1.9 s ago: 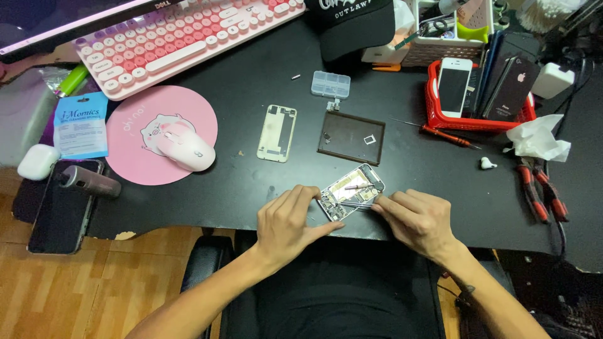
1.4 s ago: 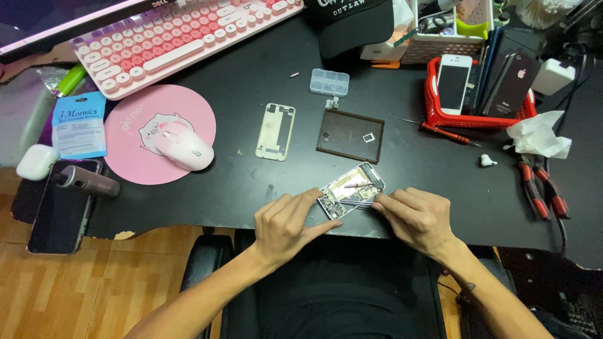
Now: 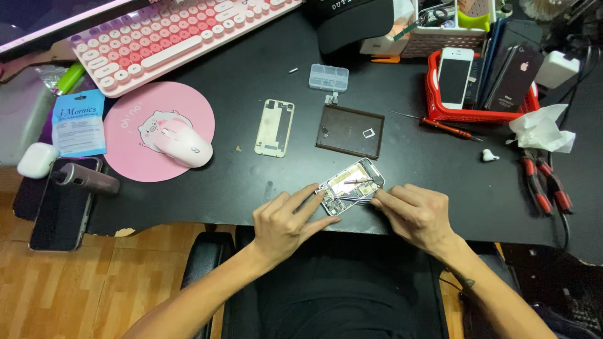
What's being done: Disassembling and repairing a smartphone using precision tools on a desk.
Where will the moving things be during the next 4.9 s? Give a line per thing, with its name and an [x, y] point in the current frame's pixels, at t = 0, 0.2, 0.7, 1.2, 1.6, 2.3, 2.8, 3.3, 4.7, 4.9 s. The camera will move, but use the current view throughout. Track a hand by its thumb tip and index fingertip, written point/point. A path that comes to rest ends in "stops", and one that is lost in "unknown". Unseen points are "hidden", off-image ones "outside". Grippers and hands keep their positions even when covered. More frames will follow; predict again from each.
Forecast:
metal tweezers: [361, 199] [361, 199] [375, 195] [427, 172] [432, 172] [441, 176] stops
small thin screwdriver: [359, 181] [359, 181] [359, 181] [359, 181] [359, 181] [344, 183] [333, 185] [329, 190] hidden hidden
right hand: [378, 197]/[376, 198] [378, 198]/[376, 199] [393, 193]/[393, 193] [437, 172]/[442, 172] [441, 174]/[442, 167] [364, 185]/[363, 188] [335, 180]/[329, 173] [328, 187]/[325, 182] stops

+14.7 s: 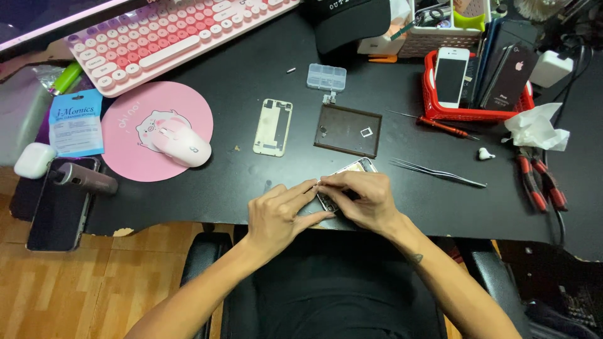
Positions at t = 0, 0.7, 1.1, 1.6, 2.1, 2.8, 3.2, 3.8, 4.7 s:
opened smartphone with exposed internals: [345, 186] [344, 186] [345, 186] [344, 186] [348, 187] [345, 186] [342, 186] [337, 192] [317, 184]
left hand: [329, 213]/[318, 192] [330, 213]/[318, 194] [330, 213]/[319, 194] [331, 213]/[319, 193] [331, 221]/[327, 174] [318, 195]/[341, 195] [352, 238]/[348, 201] [348, 230]/[335, 207] [333, 218]/[303, 160]
right hand: [322, 186]/[321, 182] [318, 188]/[324, 185] [320, 187]/[328, 186] [317, 186]/[325, 184] [395, 171]/[390, 164] [384, 193]/[376, 192] [380, 209]/[374, 209] [379, 211]/[370, 212] [426, 170]/[426, 155]

